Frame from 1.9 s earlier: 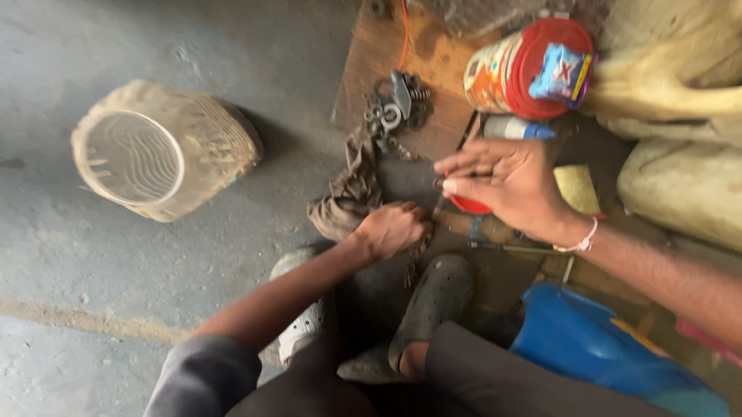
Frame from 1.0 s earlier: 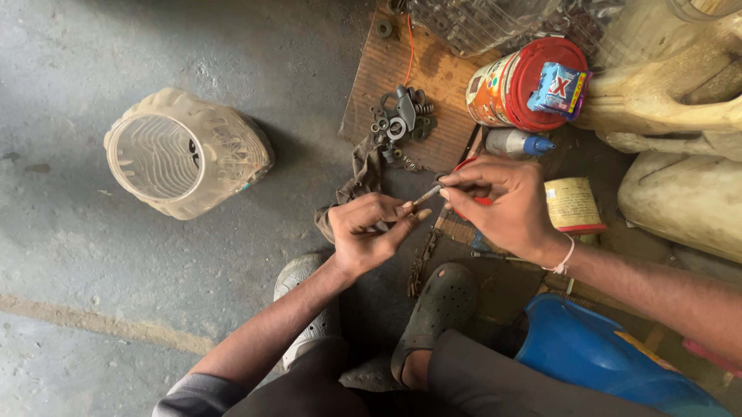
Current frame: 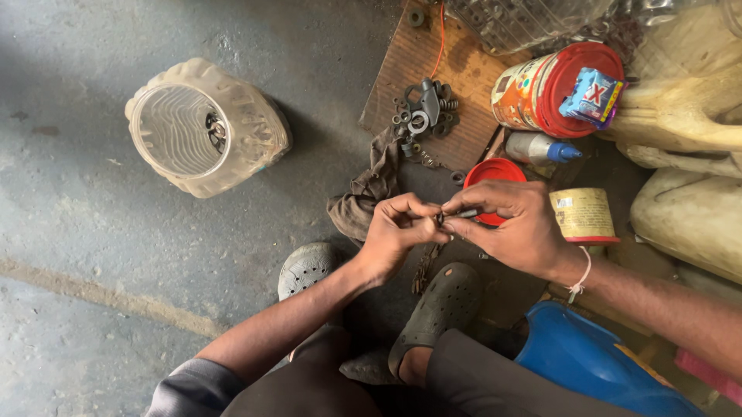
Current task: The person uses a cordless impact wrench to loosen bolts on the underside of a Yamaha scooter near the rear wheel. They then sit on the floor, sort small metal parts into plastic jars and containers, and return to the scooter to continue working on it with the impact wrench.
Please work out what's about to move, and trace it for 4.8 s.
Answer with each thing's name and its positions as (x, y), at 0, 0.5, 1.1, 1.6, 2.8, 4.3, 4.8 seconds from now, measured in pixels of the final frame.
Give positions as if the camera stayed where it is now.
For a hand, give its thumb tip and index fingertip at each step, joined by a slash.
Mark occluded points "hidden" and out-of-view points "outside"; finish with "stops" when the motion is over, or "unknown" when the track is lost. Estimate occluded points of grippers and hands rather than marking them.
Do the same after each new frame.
clear ribbed plastic jar: (206, 129) (206, 129) (206, 129) (204, 132) (301, 206) (366, 180) (419, 213)
long metal bolt: (452, 215) (415, 187) (340, 155) stops
small dark washer: (441, 218) (455, 177) hidden hidden hidden hidden hidden
bunch of small metal parts: (423, 112) (423, 112) (422, 101) (437, 118) (462, 99) (434, 108) (434, 108)
left hand: (434, 221)/(435, 216) (404, 203)/(403, 196) (345, 188)/(340, 176) (247, 197)/(167, 142) (290, 168)/(210, 137) (364, 222)/(345, 148) (386, 237)/(415, 181)
right hand: (451, 222)/(451, 205) (456, 198)/(462, 186) (434, 148)/(417, 141) (461, 124)/(459, 120) (464, 144)/(459, 131) (452, 222)/(393, 207) (437, 235)/(395, 217)

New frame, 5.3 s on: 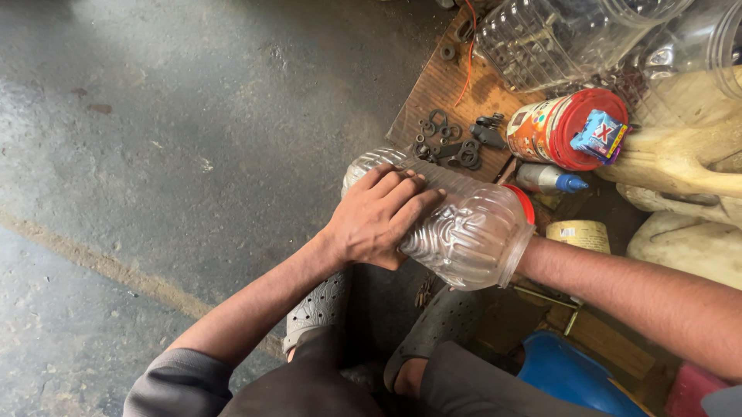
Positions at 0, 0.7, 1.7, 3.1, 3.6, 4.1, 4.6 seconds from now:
clear ribbed plastic jar: (442, 220) (440, 219) (288, 123) (288, 163) stops
long metal bolt: (374, 165) (374, 165) (374, 165) (435, 197) (448, 198) (456, 201) (427, 183)
shiny metal ring: hidden hidden (469, 160) (447, 184) (451, 189) (429, 215) (412, 205)
left hand: (401, 244)/(438, 191) (395, 241)/(427, 179) (308, 165)/(232, 116) (414, 221)/(412, 209) (428, 222)/(426, 214) (431, 227)/(439, 193) (420, 209)/(419, 199)
right hand: (454, 245)/(418, 223) (445, 234)/(412, 213) (482, 170)/(474, 162) (457, 195)/(459, 191) (463, 201)/(467, 205) (458, 243)/(463, 238) (456, 234)/(450, 232)

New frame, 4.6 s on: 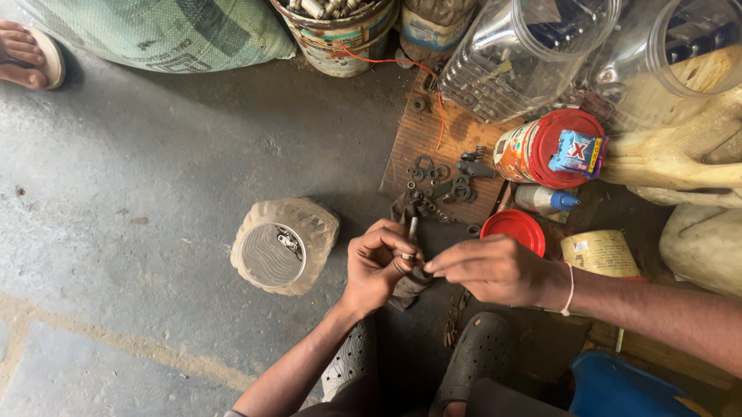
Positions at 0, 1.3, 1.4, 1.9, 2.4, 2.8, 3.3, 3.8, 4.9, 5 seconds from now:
dirty brown rag: (403, 284) (403, 284) (379, 245) (411, 300) stops
bunch of small metal parts: (445, 178) (464, 177) (455, 177) (457, 175) (450, 184) (440, 195) stops
left hand: (417, 258)/(413, 249) (444, 336)/(456, 309) (432, 301)/(440, 258) (413, 242)/(400, 226) (417, 191)/(416, 181) (388, 291)/(395, 270) (219, 261)/(201, 245) (279, 260)/(265, 256) (21, 413)/outside (17, 379)/outside
right hand: (457, 276)/(448, 277) (436, 222)/(417, 193) (441, 215)/(426, 198) (451, 205)/(441, 199) (447, 187)/(432, 182) (427, 172)/(436, 159) (294, 262)/(258, 269) (403, 156)/(394, 157) unknown

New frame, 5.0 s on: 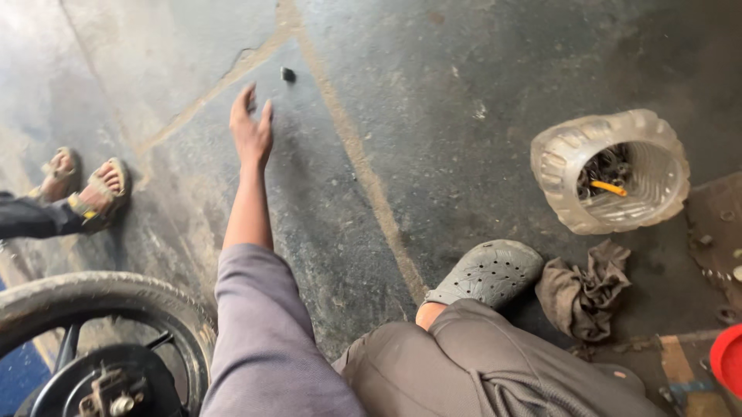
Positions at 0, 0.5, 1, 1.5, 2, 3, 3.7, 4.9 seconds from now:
small black part: (288, 75) (430, 107) hidden hidden hidden hidden hidden hidden
left hand: (276, 79)/(249, 53) (428, 98)/(433, 94) (609, 212)/(600, 215) (725, 296)/outside (706, 307)/outside (587, 149)/(589, 118) (548, 168)/(569, 117) outside

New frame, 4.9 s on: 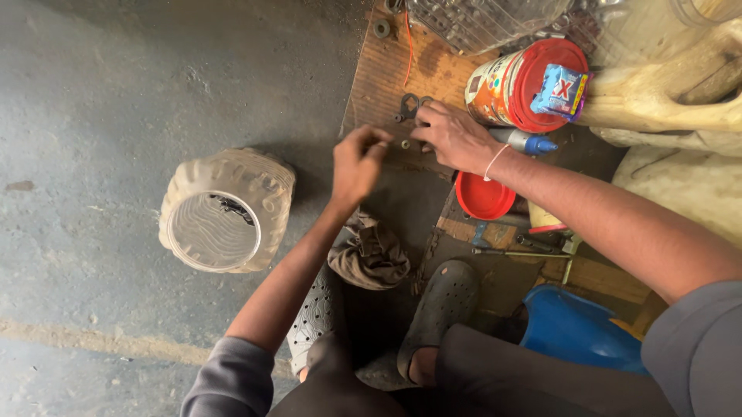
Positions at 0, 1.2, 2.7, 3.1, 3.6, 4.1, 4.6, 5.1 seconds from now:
bunch of small metal parts: (413, 118) (411, 112) hidden (364, 154) hidden hidden hidden hidden
left hand: (389, 135)/(391, 127) (400, 114)/(402, 107) (389, 117)/(382, 126) (333, 123)/(360, 121) (352, 300)/(343, 310) (226, 219)/(219, 215) (242, 204)/(238, 195) (373, 271)/(391, 250)
right hand: (435, 146)/(413, 137) (422, 125)/(413, 113) (410, 124)/(398, 108) (371, 166)/(365, 141) (446, 152)/(446, 135) (454, 149)/(439, 124) (454, 126)/(440, 117) (449, 138)/(443, 128)

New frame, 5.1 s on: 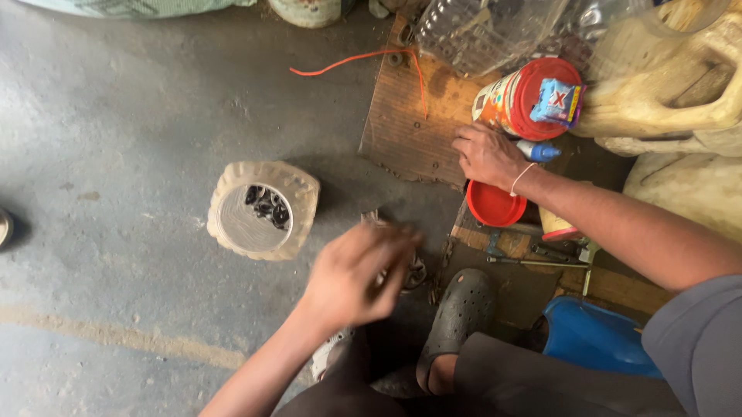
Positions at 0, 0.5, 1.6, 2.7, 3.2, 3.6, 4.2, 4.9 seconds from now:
left hand: (391, 263)/(408, 242) (372, 191)/(383, 180) (370, 178)/(365, 160) (369, 182)/(376, 162) (359, 185)/(364, 169) (365, 181)/(372, 168) (372, 185)/(382, 170) (397, 191)/(398, 212)
right hand: (461, 154)/(454, 145) (467, 152)/(451, 143) (443, 172)/(430, 170) (416, 137)/(399, 129) (409, 152)/(395, 142) (408, 148)/(395, 141) (408, 149)/(397, 141) (402, 165)/(395, 158)

